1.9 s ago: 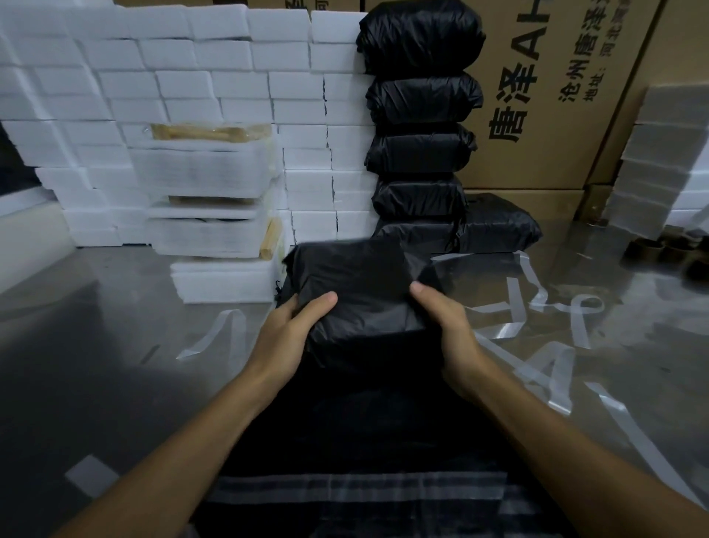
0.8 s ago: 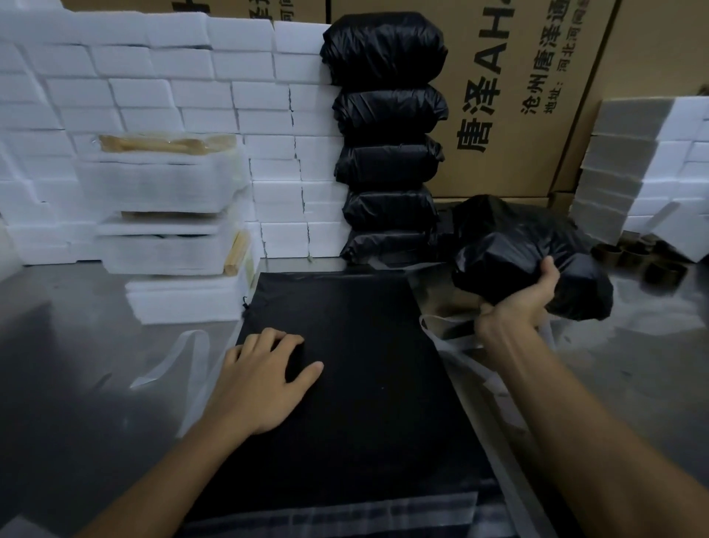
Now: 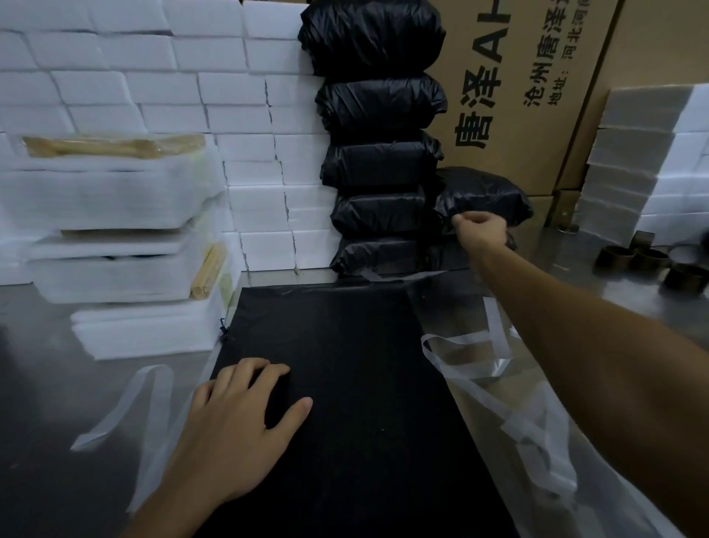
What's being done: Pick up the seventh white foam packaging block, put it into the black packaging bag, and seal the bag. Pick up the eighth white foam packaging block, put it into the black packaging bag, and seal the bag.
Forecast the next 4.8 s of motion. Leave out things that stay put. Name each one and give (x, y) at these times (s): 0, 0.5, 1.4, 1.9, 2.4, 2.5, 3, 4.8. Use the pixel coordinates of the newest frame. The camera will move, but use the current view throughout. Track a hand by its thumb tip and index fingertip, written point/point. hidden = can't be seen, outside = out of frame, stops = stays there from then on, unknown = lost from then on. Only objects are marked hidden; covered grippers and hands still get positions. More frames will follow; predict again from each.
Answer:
white foam block with wooden frame: (111, 183) (111, 183) (115, 183) (122, 189) (248, 268) (277, 271) (409, 281) hidden
black packaging bag: (349, 416) (349, 416) (349, 416) (349, 416) (349, 416) (349, 416) (349, 416) (323, 439)
translucent release strip: (493, 399) (445, 371) (453, 465) (443, 451) (434, 451) (434, 451) (423, 462) hidden
left hand: (303, 396)/(292, 358) (305, 393)/(292, 360) (112, 162)/(129, 203) (144, 192)/(149, 190) (267, 333)/(255, 312) (290, 347)/(281, 319) (368, 493)/(360, 400) (291, 392)/(314, 376)
right hand: (460, 217)/(464, 220) (389, 303)/(406, 290) (434, 335)/(425, 341) (438, 334)/(431, 334) (415, 282)/(414, 282) (388, 266)/(389, 267) (457, 278)/(403, 276) unknown

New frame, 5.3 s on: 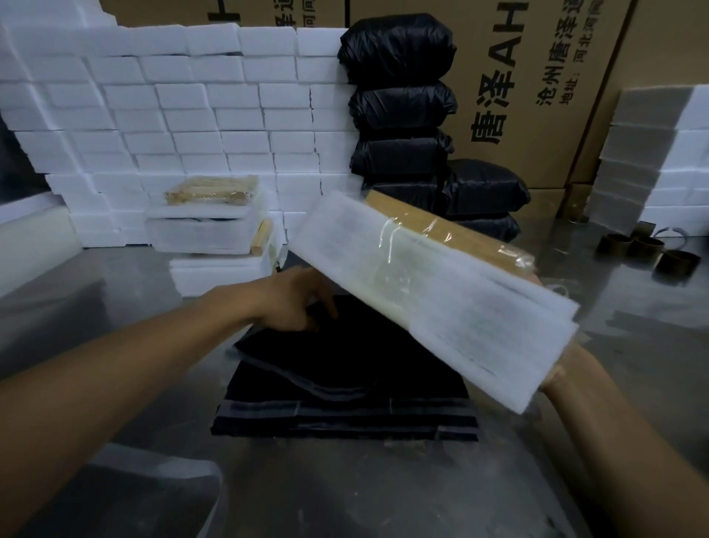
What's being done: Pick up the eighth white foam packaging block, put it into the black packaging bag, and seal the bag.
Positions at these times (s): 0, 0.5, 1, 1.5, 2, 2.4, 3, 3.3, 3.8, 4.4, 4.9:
white foam block with wooden frame: hidden (419, 348) (416, 357) (415, 359) (414, 345) (408, 343) (396, 344) (395, 342) (390, 343) (396, 333) (380, 327)
black packaging bag: (338, 344) (328, 283) (344, 273) (349, 272) (345, 271) (343, 278) (340, 277) (339, 278) (374, 262) (374, 273) (362, 273)
left hand: (313, 313)/(329, 306) (299, 290)/(339, 256) (326, 269)/(352, 248) (368, 275)/(423, 258) (304, 299)/(291, 303) (314, 334)/(296, 350) (308, 336)/(292, 349) (305, 341)/(290, 356) (371, 252)/(364, 251) (308, 319)/(299, 331) (292, 326)/(293, 320)

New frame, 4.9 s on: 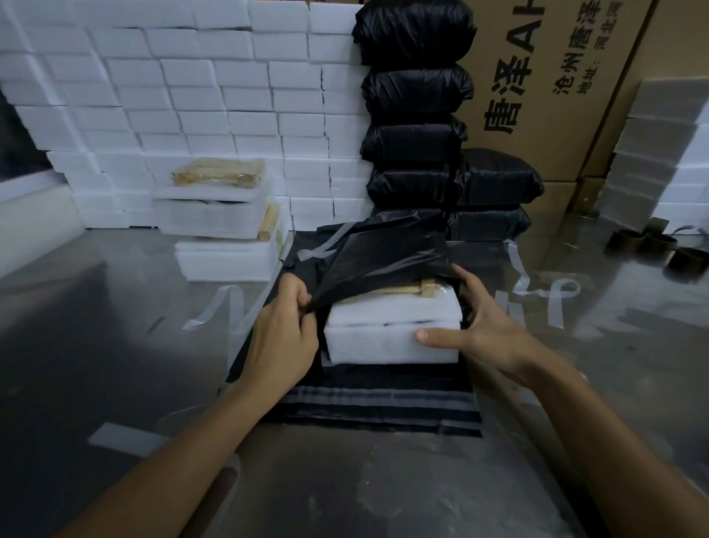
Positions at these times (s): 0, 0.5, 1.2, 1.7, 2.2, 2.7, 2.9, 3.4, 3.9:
black packaging bag: (377, 261) (380, 276) (392, 272) (379, 269) (358, 271) (377, 276) (380, 274) (369, 277) (362, 279)
left hand: (301, 313)/(304, 307) (305, 314)/(320, 301) (396, 312)/(349, 255) (329, 315)/(323, 321) (345, 327)/(335, 320) (372, 306)/(332, 241) (368, 299)/(319, 246) (310, 303)/(307, 297) (306, 311)/(306, 314)
right hand: (418, 336)/(436, 270) (443, 323)/(457, 336) (400, 323)/(431, 344) (362, 319)/(374, 256) (387, 295)/(397, 242) (429, 314)/(419, 269) (425, 327)/(402, 289) (359, 304)/(362, 249) (404, 291)/(390, 246)

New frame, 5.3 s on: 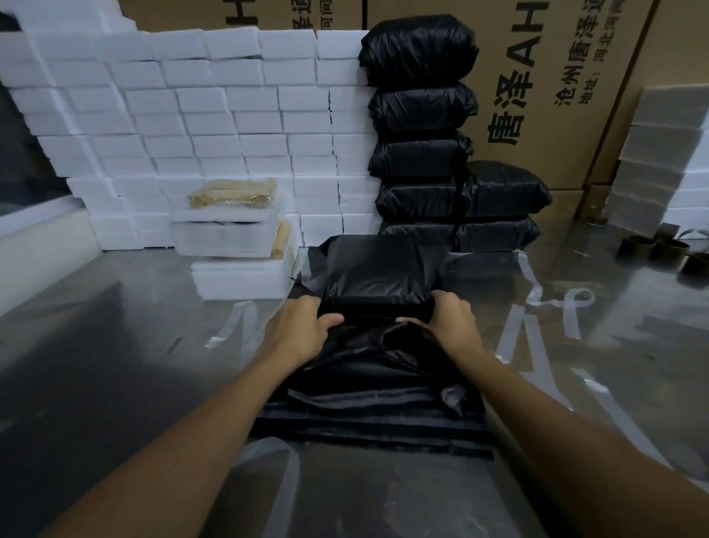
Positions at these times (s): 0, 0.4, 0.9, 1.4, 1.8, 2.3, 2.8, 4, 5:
black packaging bag: (377, 305) (381, 323) (381, 324) (375, 321) (377, 324) (375, 332) (374, 319) (400, 312) (391, 326)
translucent release strip: (360, 397) (378, 443) (373, 453) (369, 447) (360, 440) (366, 434) (371, 401) hidden (388, 289)
left hand: (342, 309)/(317, 321) (346, 275)/(314, 294) (379, 273)/(380, 259) (368, 266)/(346, 269) (347, 278)/(335, 278) (301, 348)/(307, 347) (299, 349)/(317, 326) (334, 322)/(332, 306) (299, 281)/(303, 289)
right hand: (393, 320)/(422, 314) (414, 304)/(426, 295) (372, 266)/(373, 239) (380, 265)/(394, 263) (385, 338)/(417, 275) (449, 350)/(439, 346) (454, 385)/(428, 341) (476, 283)/(462, 288) (484, 293)/(469, 292)

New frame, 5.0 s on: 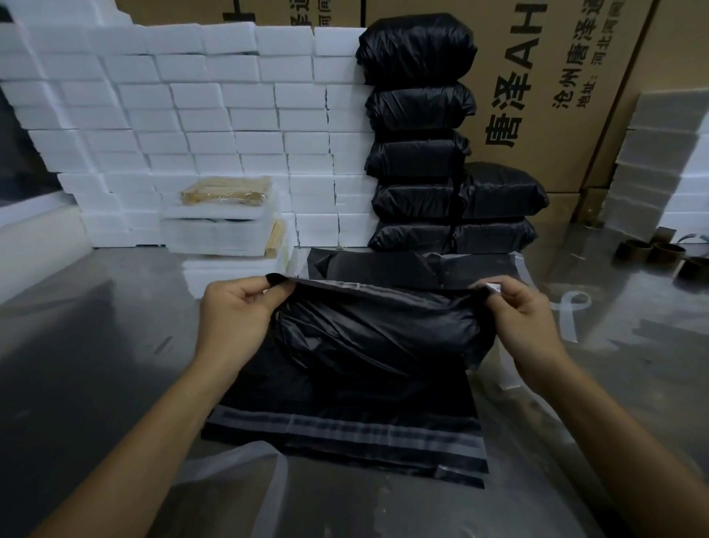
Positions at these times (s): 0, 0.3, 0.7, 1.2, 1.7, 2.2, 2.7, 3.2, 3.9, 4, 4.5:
translucent release strip: (382, 289) (384, 299) (386, 312) (343, 314) (409, 318) (326, 274) (471, 262) (513, 351) (528, 360) (531, 361) (547, 371)
left hand: (291, 281)/(295, 289) (271, 277)/(288, 288) (294, 319)/(299, 296) (285, 330)/(299, 297) (283, 332)/(299, 298) (287, 337)/(303, 300) (286, 333)/(303, 298) (286, 333)/(302, 297) (294, 340)/(297, 297) (302, 368)/(303, 295) (292, 290)/(307, 285)
right hand: (480, 295)/(465, 293) (496, 289)/(471, 290) (471, 302)/(466, 284) (364, 295)/(359, 285) (282, 312)/(280, 309) (335, 260)/(326, 257) (460, 253)/(438, 236) (511, 301)/(498, 270) (453, 336)/(454, 312) (449, 325)/(456, 306) (456, 292)/(448, 300)

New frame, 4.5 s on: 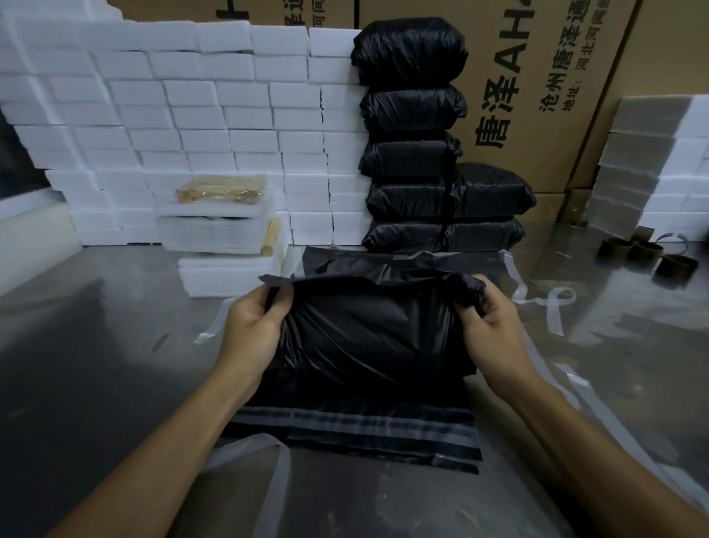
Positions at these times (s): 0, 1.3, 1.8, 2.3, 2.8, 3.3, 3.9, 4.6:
black packaging bag: (374, 331) (384, 339) (384, 340) (382, 327) (380, 332) (382, 329) (401, 277) (540, 178)
left hand: (291, 287)/(306, 281) (284, 298)/(283, 319) (282, 305)/(275, 304) (373, 303)/(362, 275) (347, 306)/(331, 302) (361, 313)/(343, 304) (379, 300)/(377, 298) (366, 322)/(340, 300)
right hand: (450, 288)/(443, 295) (471, 282)/(469, 293) (473, 285)/(480, 288) (394, 306)/(395, 277) (407, 316)/(403, 307) (421, 315)/(416, 308) (411, 296)/(395, 287) (546, 181)/(521, 182)

